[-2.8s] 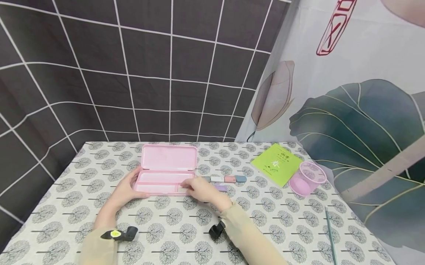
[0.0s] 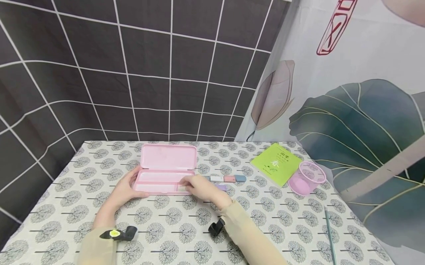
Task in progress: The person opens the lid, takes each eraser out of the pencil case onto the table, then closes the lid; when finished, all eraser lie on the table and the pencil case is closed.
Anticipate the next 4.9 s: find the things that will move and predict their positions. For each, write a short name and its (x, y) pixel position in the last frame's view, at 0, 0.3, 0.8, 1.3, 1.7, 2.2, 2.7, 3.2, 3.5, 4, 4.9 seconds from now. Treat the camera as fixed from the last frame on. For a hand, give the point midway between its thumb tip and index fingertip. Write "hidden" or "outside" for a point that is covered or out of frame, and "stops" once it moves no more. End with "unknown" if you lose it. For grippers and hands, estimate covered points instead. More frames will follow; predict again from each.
beige eraser: (183, 188) (184, 187) (195, 181) (216, 179) (230, 181) (233, 184) (234, 187) stops
right hand: (184, 187) (185, 184) (196, 179) (221, 176) (232, 179) (237, 182) (237, 185) (237, 187) (236, 185) (236, 187) (232, 179)

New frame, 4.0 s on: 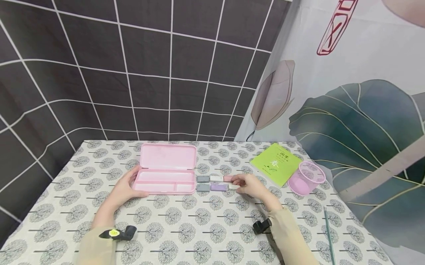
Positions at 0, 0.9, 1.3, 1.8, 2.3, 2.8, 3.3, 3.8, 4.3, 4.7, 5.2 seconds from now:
right hand: (236, 187) (231, 179) (219, 166) (205, 155) (202, 154) (198, 155) (197, 157) (198, 162) (195, 168) (195, 173) (193, 177)

